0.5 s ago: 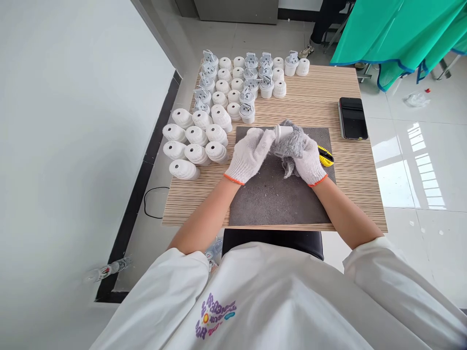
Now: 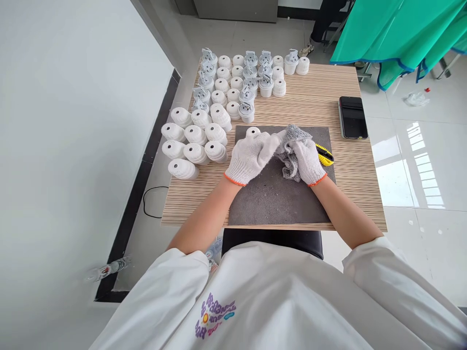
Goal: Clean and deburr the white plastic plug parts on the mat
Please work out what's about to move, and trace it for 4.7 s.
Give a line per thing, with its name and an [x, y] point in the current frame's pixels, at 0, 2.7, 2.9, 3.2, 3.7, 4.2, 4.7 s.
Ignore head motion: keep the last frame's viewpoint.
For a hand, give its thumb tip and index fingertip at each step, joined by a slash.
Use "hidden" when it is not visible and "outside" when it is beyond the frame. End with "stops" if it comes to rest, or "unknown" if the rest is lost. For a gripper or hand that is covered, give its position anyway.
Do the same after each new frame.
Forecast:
left hand: [278, 137]/[268, 150] [278, 134]/[266, 135] [284, 143]/[271, 127] [275, 134]/[267, 141] [265, 126]/[259, 147] [290, 157]/[271, 143] [271, 130]/[267, 155]

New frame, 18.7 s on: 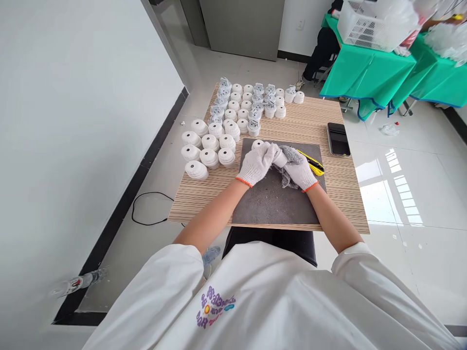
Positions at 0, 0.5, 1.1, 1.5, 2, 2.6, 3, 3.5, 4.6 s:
grey cleaning cloth: [290, 161] [285, 157] [289, 156] [290, 157] [284, 159] [279, 159] [287, 155] stops
left hand: [272, 144]/[272, 155] [272, 143]/[266, 162] [273, 145]/[273, 153] [277, 149]/[274, 156] [269, 149]/[270, 154] [267, 145]/[270, 147] [272, 148]/[274, 142] stops
right hand: [276, 158]/[275, 150] [282, 158]/[278, 148] [278, 159]/[283, 144] [286, 152]/[281, 151] [273, 160]/[274, 148] [271, 163]/[272, 145] [278, 152]/[276, 145] [276, 156]/[279, 141] [278, 155]/[278, 145]

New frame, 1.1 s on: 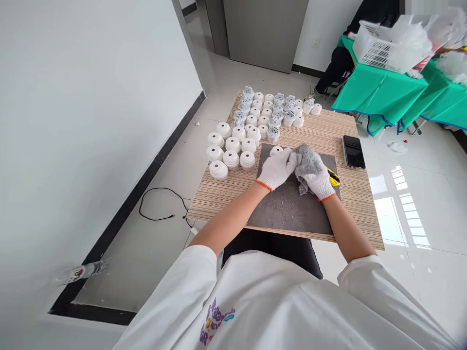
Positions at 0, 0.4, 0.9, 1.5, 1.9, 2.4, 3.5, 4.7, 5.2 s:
grey cleaning cloth: [306, 164] [307, 166] [302, 168] [296, 166] [305, 164] [304, 162] [305, 165] [307, 160] hidden
left hand: [291, 153]/[290, 160] [295, 157]/[292, 164] [288, 156]/[288, 161] [287, 152]/[289, 154] [291, 156]/[292, 150] [286, 157]/[296, 152] [287, 160]/[295, 152] [301, 157]/[295, 168] [303, 164]/[300, 162]
right hand: [296, 167]/[300, 153] [305, 161]/[298, 159] [292, 167]/[292, 156] [288, 171]/[290, 153] [298, 160]/[293, 153] [295, 163]/[297, 150] [297, 163]/[296, 153] [301, 166]/[302, 155] unknown

